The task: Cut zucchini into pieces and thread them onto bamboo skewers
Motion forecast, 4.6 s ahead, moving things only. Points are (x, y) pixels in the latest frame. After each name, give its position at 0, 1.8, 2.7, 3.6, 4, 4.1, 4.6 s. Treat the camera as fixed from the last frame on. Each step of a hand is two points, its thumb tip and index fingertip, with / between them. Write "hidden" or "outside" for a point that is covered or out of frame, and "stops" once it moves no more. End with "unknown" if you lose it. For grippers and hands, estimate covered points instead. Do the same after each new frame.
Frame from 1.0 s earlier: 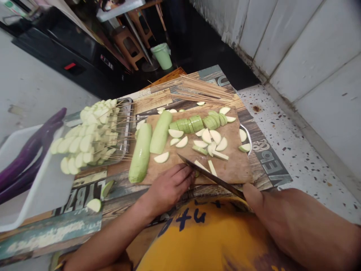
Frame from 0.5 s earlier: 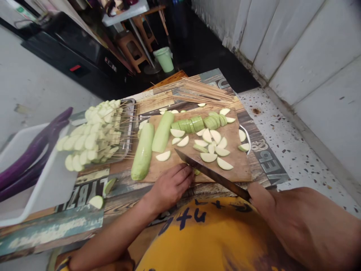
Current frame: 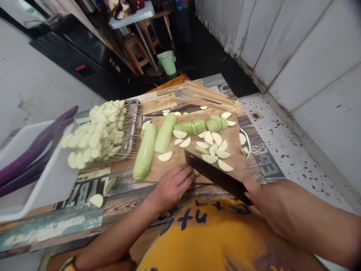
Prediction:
dark cleaver: hidden (227, 167) (295, 153) (302, 156) (308, 160) (306, 160) (303, 162)
pile of loose zucchini slices: (214, 149) (214, 149) (221, 142) (221, 154) (221, 154) (227, 154) (217, 143)
left hand: (191, 181)/(197, 176) (196, 133)/(197, 130) (238, 174)/(250, 154) (198, 120)/(197, 122) (240, 137)/(229, 134) (247, 144)/(237, 138) (250, 140)/(249, 140)

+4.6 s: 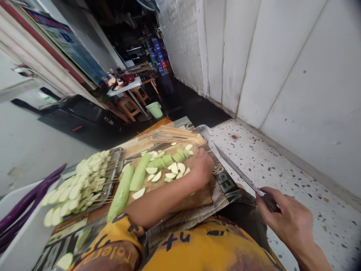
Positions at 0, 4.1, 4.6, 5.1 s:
dark cleaver: (239, 173) hidden hidden (184, 188)
shorter zucchini half: (140, 172) (135, 163) (136, 161) (93, 164)
pile of loose zucchini slices: (179, 171) (146, 173) stops
left hand: (208, 163)/(210, 163) (150, 168)/(142, 155) (150, 167)/(139, 154) (115, 164)/(97, 149)

